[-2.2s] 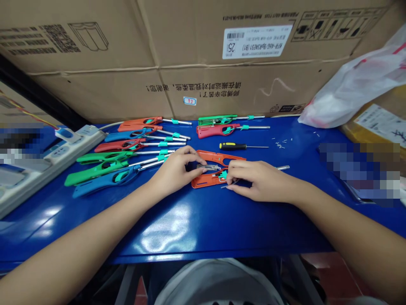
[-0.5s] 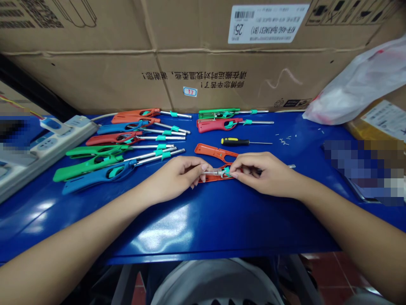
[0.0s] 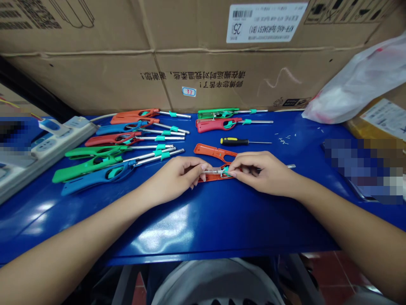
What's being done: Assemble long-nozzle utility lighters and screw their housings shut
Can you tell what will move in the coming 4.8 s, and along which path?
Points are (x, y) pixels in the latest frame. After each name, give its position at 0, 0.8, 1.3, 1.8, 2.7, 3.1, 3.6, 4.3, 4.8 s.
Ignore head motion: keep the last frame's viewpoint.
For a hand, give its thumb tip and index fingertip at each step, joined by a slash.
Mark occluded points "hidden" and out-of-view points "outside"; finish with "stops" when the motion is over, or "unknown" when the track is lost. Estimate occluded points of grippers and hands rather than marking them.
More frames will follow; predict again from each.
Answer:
left hand: (211, 166)/(213, 174) (211, 165)/(213, 174) (210, 166)/(216, 174) (210, 167)/(216, 176) (214, 167)/(216, 170) (215, 167)/(216, 172) (215, 166)/(216, 171) (207, 171)/(210, 175) (205, 179)/(210, 183)
right hand: (231, 173)/(230, 177) (229, 171)/(226, 173) (229, 170)/(226, 174) (228, 171)/(226, 175) (227, 165)/(229, 170) (227, 166)/(229, 170) (227, 166)/(227, 168) (228, 170)/(227, 170) (232, 181)/(222, 169)

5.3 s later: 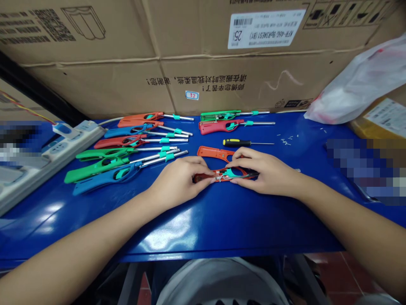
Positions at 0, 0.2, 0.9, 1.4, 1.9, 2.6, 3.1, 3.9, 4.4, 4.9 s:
orange long-nozzle lighter body: (223, 176) (223, 176) (226, 170) (223, 171) (223, 171) (223, 171) (223, 171) (219, 168) (217, 168) (221, 171)
orange housing cover half: (219, 153) (219, 153) (219, 154) (222, 153) (222, 155) (222, 153) (217, 168) (220, 160) (227, 166) (221, 166)
left hand: (214, 179)/(219, 177) (215, 179)/(218, 176) (209, 175)/(215, 170) (202, 158)/(207, 159) (201, 159)/(206, 157) (197, 152)/(199, 155) (205, 144)/(199, 150) (201, 144)/(203, 133) (210, 175)/(220, 161) (214, 176)/(221, 157)
right hand: (234, 180)/(226, 171) (234, 179)/(225, 171) (235, 175)/(228, 164) (249, 154)/(240, 154) (248, 155)/(247, 154) (242, 170)/(248, 170) (238, 155)/(226, 149) (235, 168)/(226, 156) (223, 184)/(229, 163) (236, 175)/(223, 159)

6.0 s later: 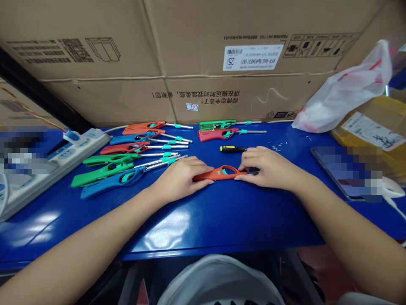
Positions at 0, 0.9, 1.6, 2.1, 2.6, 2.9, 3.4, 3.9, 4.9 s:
orange long-nozzle lighter body: (219, 175) (221, 171) (219, 173) (220, 166) (217, 167) (218, 169) (219, 166) (219, 163) (207, 161)
orange housing cover half: (219, 173) (221, 169) (219, 171) (220, 164) (217, 165) (218, 167) (219, 164) (219, 162) (207, 161)
left hand: (212, 182)/(216, 173) (208, 175)/(214, 167) (215, 178)/(216, 174) (212, 171)/(214, 167) (216, 165)/(217, 158) (218, 176)/(221, 164) (218, 169)/(217, 160) (212, 166)/(214, 158) (208, 166)/(203, 171)
right hand: (237, 177)/(242, 176) (236, 173)/(239, 170) (228, 171)/(228, 171) (233, 165)/(235, 164) (228, 171)/(218, 162) (228, 174)/(218, 166) (229, 169)/(220, 164) (238, 163)/(229, 162) (249, 158)/(244, 159)

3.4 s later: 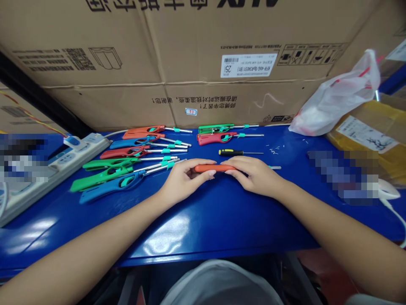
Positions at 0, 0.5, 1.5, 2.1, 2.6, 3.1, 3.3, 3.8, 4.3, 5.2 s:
orange long-nozzle lighter body: (218, 169) (218, 166) (206, 164) (211, 171) (212, 174) (213, 170) (213, 170) (214, 170) (214, 173) (209, 184)
orange housing cover half: (218, 168) (218, 165) (206, 164) (211, 171) (212, 174) (213, 169) (213, 169) (214, 170) (214, 173) (209, 184)
left hand: (217, 172)/(216, 163) (211, 169)/(213, 162) (207, 170)/(203, 175) (214, 170)/(207, 184) (216, 176)/(210, 188) (213, 177)/(211, 174) (215, 175)/(215, 169) (215, 177)/(215, 167) (214, 177)/(217, 172) (220, 190)/(222, 190)
right hand: (228, 172)/(219, 167) (236, 167)/(228, 165) (247, 162)/(243, 162) (238, 170)/(231, 170) (238, 172)/(231, 173) (236, 172)/(230, 169) (236, 169)/(236, 168) (238, 168)/(233, 166) (236, 171)/(236, 172) (230, 180)/(230, 179)

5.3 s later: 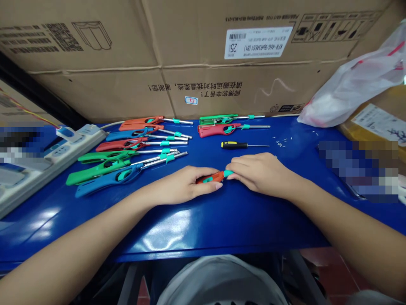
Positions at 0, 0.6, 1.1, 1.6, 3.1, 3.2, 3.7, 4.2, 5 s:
orange long-nozzle lighter body: (209, 178) (209, 179) (217, 167) (222, 167) (231, 168) (231, 168) (231, 169) (231, 169) (236, 171)
orange housing cover half: (209, 178) (209, 179) (217, 166) (222, 166) (231, 167) (231, 167) (231, 168) (231, 169) (236, 170)
black and yellow screwdriver: (239, 145) (239, 145) (239, 145) (239, 145) (253, 144) (253, 146) (254, 145) (255, 144) (276, 115)
left hand: (224, 185)/(225, 185) (224, 187)/(220, 190) (210, 174)/(209, 164) (217, 176)/(218, 168) (214, 173)/(219, 163) (214, 173)/(219, 163) (214, 173)/(220, 164) (215, 173)/(220, 163) (221, 177)/(221, 161)
right hand: (229, 175)/(231, 175) (226, 178)/(225, 176) (238, 172)/(239, 170) (237, 167)/(241, 171) (238, 146)/(243, 148) (234, 152)/(243, 149) (238, 146)/(246, 147) (239, 142)/(246, 146) (334, 56)/(275, 120)

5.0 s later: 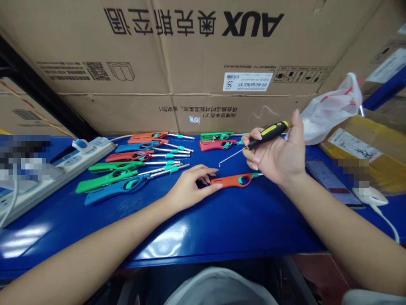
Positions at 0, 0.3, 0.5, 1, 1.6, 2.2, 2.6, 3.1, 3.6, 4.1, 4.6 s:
black and yellow screwdriver: (261, 138) (248, 148) (248, 150) (244, 159) (246, 151) (246, 152) (246, 151) (247, 151) (232, 147) (229, 156) (226, 157)
small silver screw: (219, 165) (212, 174) (212, 172) (210, 169) (211, 169) (212, 169) (213, 170) (216, 172) (213, 178) stops
left hand: (221, 186)/(220, 173) (218, 177)/(217, 168) (217, 175)/(216, 169) (212, 170)/(208, 166) (212, 170)/(209, 165) (213, 171)/(210, 164) (215, 173)/(212, 166) (218, 176)/(215, 169) (220, 193)/(221, 180) stops
right hand: (294, 103)/(262, 141) (264, 121)/(249, 148) (267, 123)/(250, 147) (250, 134)/(244, 150) (251, 141)/(251, 146) (252, 141)/(252, 147) (251, 140)/(251, 147) (251, 135)/(248, 148) (225, 131)/(232, 145) (222, 144)/(227, 154) (216, 150)/(223, 155)

